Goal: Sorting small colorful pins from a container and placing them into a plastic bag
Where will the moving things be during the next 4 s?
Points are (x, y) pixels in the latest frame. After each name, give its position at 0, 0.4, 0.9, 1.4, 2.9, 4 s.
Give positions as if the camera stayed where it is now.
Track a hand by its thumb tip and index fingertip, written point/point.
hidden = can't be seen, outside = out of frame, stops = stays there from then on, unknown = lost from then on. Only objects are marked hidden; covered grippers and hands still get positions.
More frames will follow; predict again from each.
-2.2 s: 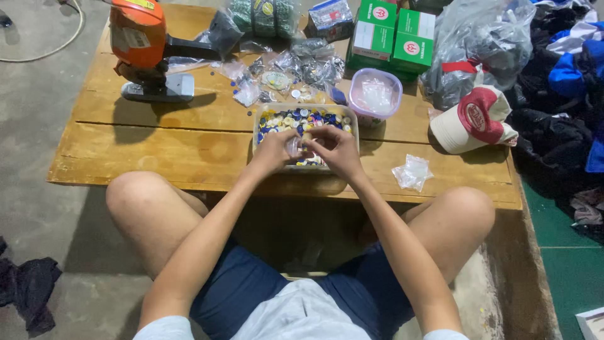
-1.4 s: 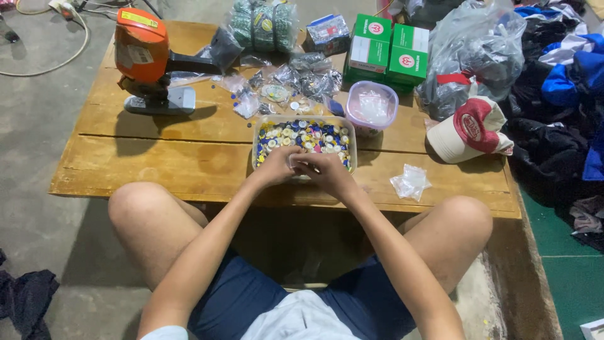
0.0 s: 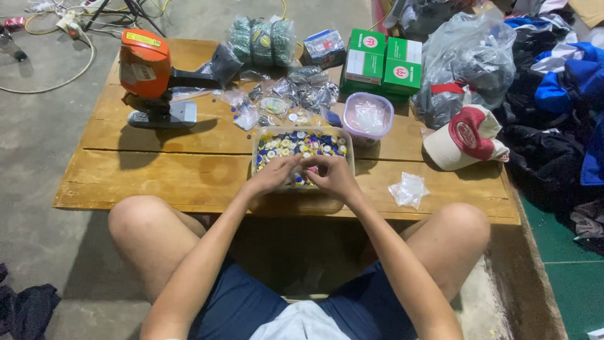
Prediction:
small clear plastic bag: (295, 172) (296, 161) (295, 162) (295, 161) (284, 153) (296, 162)
left hand: (299, 162)/(309, 168) (306, 160)/(306, 155) (305, 167)/(301, 149) (302, 157)/(305, 155) (291, 157)/(292, 151) (303, 166)/(299, 153)
right hand: (305, 173)/(297, 164) (324, 162)/(312, 143) (306, 163)/(304, 155) (305, 162)/(308, 155) (319, 161)/(309, 160) (310, 161)/(314, 155)

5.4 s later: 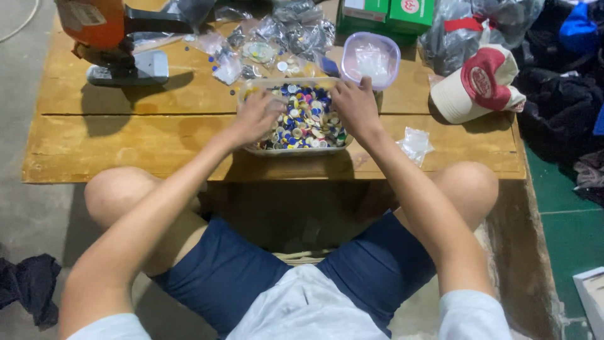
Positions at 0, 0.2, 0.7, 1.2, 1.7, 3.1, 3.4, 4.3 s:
small clear plastic bag: (277, 106) (272, 96) (287, 105) (295, 111) (294, 114) (273, 99) (276, 100) (286, 112)
left hand: (285, 114)/(286, 104) (282, 97)/(284, 89) (293, 98)/(296, 98) (302, 113)/(304, 104) (302, 125)/(301, 98) (261, 80)/(275, 77) (283, 96)/(284, 86) (294, 114)/(296, 106)
right hand: (337, 104)/(334, 96) (334, 103)/(334, 99) (323, 111)/(319, 108) (315, 102)/(312, 100) (312, 114)/(308, 100) (317, 115)/(310, 105) (317, 115)/(314, 113) (308, 116)/(305, 107)

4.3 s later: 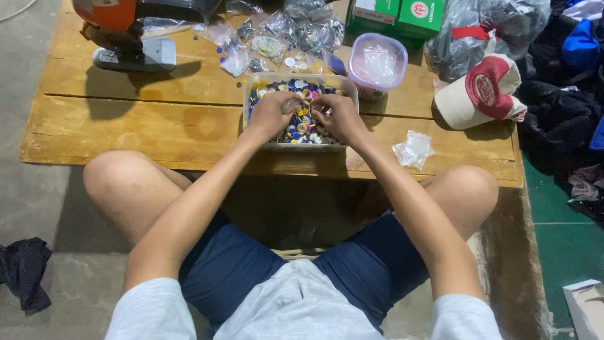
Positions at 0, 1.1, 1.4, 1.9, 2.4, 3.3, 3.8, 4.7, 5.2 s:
small clear plastic bag: (291, 106) (293, 108) (289, 99) (288, 96) (294, 99) (279, 89) (297, 120) (292, 101) (295, 105)
left hand: (298, 108)/(301, 101) (297, 112)/(303, 102) (298, 107)/(300, 97) (302, 102)/(301, 93) (309, 104)/(307, 100) (295, 88)/(286, 87) (301, 126)/(306, 116) (305, 106)/(307, 99) (311, 114)/(307, 108)
right hand: (313, 111)/(310, 102) (314, 110)/(309, 98) (311, 105)/(311, 99) (306, 102)/(310, 94) (311, 94)/(315, 84) (318, 113)/(313, 102) (320, 117)/(316, 115) (310, 109)/(311, 101) (309, 96)/(313, 86)

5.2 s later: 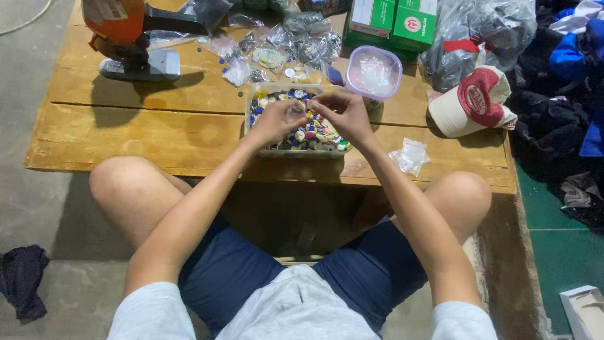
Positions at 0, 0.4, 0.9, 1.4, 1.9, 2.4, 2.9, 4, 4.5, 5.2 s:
small clear plastic bag: (295, 113) (296, 119) (296, 128) (292, 124) (293, 124) (294, 124) (292, 111) (293, 112) (295, 111) (296, 117)
left hand: (311, 122)/(307, 117) (312, 131)/(311, 119) (303, 140)/(304, 128) (296, 133)/(299, 123) (297, 131)/(302, 122) (297, 133)/(299, 124) (308, 117)/(309, 109) (308, 124)/(306, 112) (307, 116)/(310, 107) (308, 126)/(304, 116)
right hand: (309, 105)/(313, 95) (303, 116)/(302, 112) (326, 131)/(321, 123) (325, 124)/(322, 119) (329, 120)/(322, 114) (321, 129)/(318, 121) (311, 117)/(309, 103) (319, 101)/(316, 96) (312, 109)/(308, 104) (313, 104)/(314, 102)

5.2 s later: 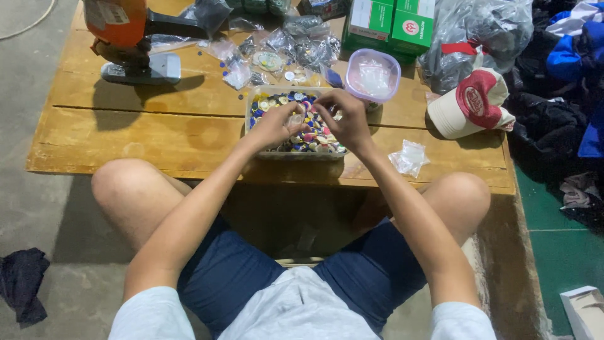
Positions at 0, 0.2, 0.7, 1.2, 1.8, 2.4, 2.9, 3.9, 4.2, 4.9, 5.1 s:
small clear plastic bag: (296, 119) (297, 122) (300, 125) (282, 100) (290, 128) (288, 123) (296, 131) (299, 136) stops
left hand: (308, 127)/(305, 118) (303, 135)/(307, 120) (306, 143)/(306, 121) (306, 105)/(295, 102) (294, 140)/(296, 131) (295, 136)/(294, 127) (300, 143)/(304, 133) (301, 146)/(304, 141) (303, 149)/(304, 139) (306, 150)/(306, 144) (299, 153)/(304, 141)
right hand: (313, 106)/(315, 103) (307, 116)/(302, 112) (310, 114)/(307, 111) (318, 142)/(319, 137) (322, 125)/(319, 122) (322, 130)/(319, 126) (318, 145)/(312, 144) (311, 150)/(309, 144) (309, 150)/(310, 144) (310, 144)/(307, 142) (308, 146)/(305, 143)

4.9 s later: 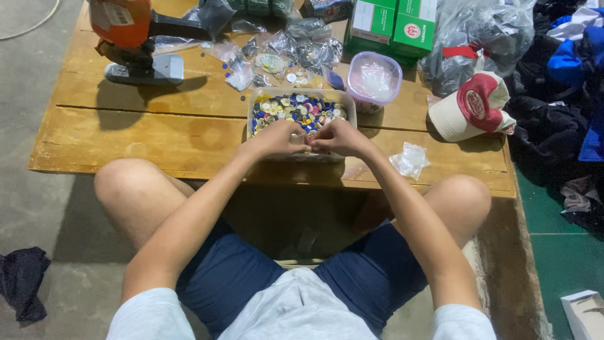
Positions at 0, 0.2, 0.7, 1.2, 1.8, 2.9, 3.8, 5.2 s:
small clear plastic bag: (297, 139) (297, 140) (298, 125) (302, 133) (304, 125) (330, 75) (336, 76) (336, 76)
small clear plastic bag: hidden hidden hidden hidden hidden hidden (369, 75) (318, 116)
left hand: (307, 152)/(308, 146) (301, 155)/(305, 143) (309, 144)/(308, 128) (315, 149)/(312, 121) (312, 142)/(316, 111) (308, 129)/(301, 116) (307, 144)/(306, 124) (306, 126)/(306, 115)
right hand: (311, 146)/(308, 144) (309, 148)/(306, 145) (304, 125)/(306, 116) (303, 135)/(297, 123) (298, 136)/(291, 130) (338, 74)/(340, 76) (366, 89)/(369, 95) (328, 107)/(329, 101)

